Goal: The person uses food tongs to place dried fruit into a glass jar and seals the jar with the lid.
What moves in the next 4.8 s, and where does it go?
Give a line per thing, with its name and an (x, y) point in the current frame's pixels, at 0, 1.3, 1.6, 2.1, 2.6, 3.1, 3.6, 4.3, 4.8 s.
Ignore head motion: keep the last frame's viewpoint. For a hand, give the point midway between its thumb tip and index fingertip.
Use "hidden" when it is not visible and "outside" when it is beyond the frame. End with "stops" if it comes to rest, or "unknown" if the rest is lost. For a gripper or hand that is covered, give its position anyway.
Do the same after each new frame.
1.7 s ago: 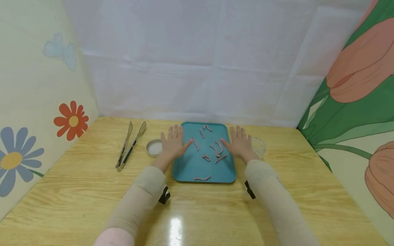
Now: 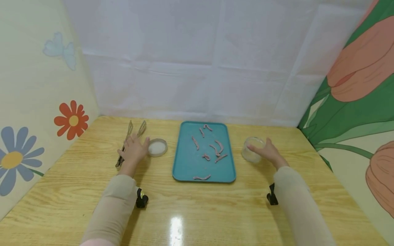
metal food tongs: (132, 139) (131, 142) (132, 141) (139, 130) (145, 127) (157, 128) (170, 132) (187, 147) (189, 155)
left hand: (134, 135) (120, 150) (119, 149) (125, 139) (130, 136) (140, 138) (152, 143) (167, 157) (168, 162)

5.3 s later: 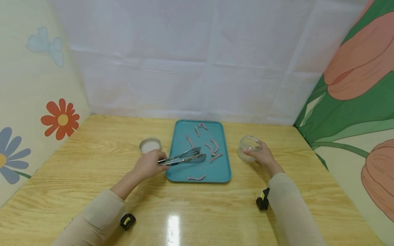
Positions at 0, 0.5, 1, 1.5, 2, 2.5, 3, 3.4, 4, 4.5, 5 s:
metal food tongs: (182, 159) (181, 159) (181, 159) (183, 152) (184, 146) (191, 136) (200, 129) (214, 128) (233, 135) (237, 141) (236, 141)
curled pink dried fruit strip: hidden hidden (198, 156) (201, 147) (201, 139) (207, 129) (216, 121) (230, 118) (247, 128) (249, 135) hidden
left hand: (161, 166) (161, 167) (160, 167) (163, 163) (165, 156) (172, 148) (183, 142) (197, 139) (216, 145) (219, 151) (218, 152)

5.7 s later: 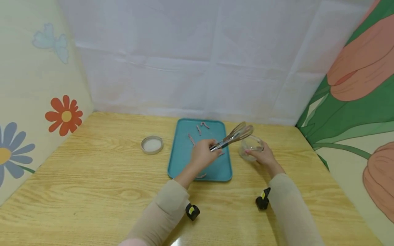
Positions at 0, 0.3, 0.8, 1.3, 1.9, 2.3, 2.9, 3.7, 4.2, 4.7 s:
metal food tongs: (231, 139) (223, 136) (212, 136) (199, 138) (187, 145) (185, 150) (180, 162) (178, 170) stops
left hand: (213, 150) (206, 149) (194, 149) (180, 151) (167, 158) (164, 162) (158, 173) (155, 177) (154, 176) (153, 174)

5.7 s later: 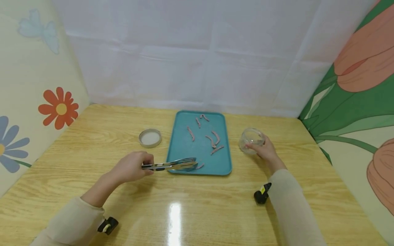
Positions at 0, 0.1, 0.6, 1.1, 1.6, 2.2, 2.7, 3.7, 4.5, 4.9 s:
metal food tongs: (170, 165) (170, 165) (170, 165) (170, 162) (171, 155) (176, 144) (188, 135) (220, 126) (234, 131) (236, 135)
long wavy pink dried fruit strip: (196, 167) (196, 167) (197, 164) (196, 160) (195, 150) (199, 135) (211, 126) (244, 115) (256, 120) (258, 125)
left hand: (145, 171) (145, 171) (145, 172) (146, 171) (149, 165) (156, 155) (168, 147) (200, 139) (215, 142) (218, 146)

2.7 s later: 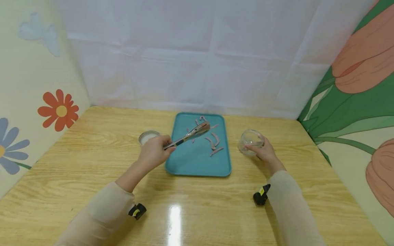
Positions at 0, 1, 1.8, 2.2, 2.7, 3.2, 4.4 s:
metal food tongs: (187, 137) (220, 127) (233, 132) (235, 137) (236, 138) (237, 138) (226, 135)
long wavy pink dried fruit strip: (211, 128) (243, 116) (255, 121) (257, 126) (256, 131) hidden hidden
left hand: (167, 148) (200, 140) (214, 144) (217, 147) (218, 149) (218, 150) (208, 148)

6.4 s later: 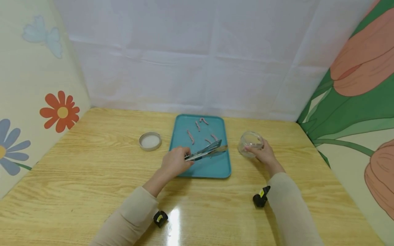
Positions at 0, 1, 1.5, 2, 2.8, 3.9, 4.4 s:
metal food tongs: (205, 152) (203, 154) (202, 153) (201, 153) (201, 148) (218, 131) (225, 130)
straight pink dried fruit strip: hidden (217, 151) (216, 151) (217, 150) (215, 143) (231, 125) (238, 124)
left hand: (185, 160) (182, 162) (181, 162) (181, 162) (182, 158) (199, 142) (207, 141)

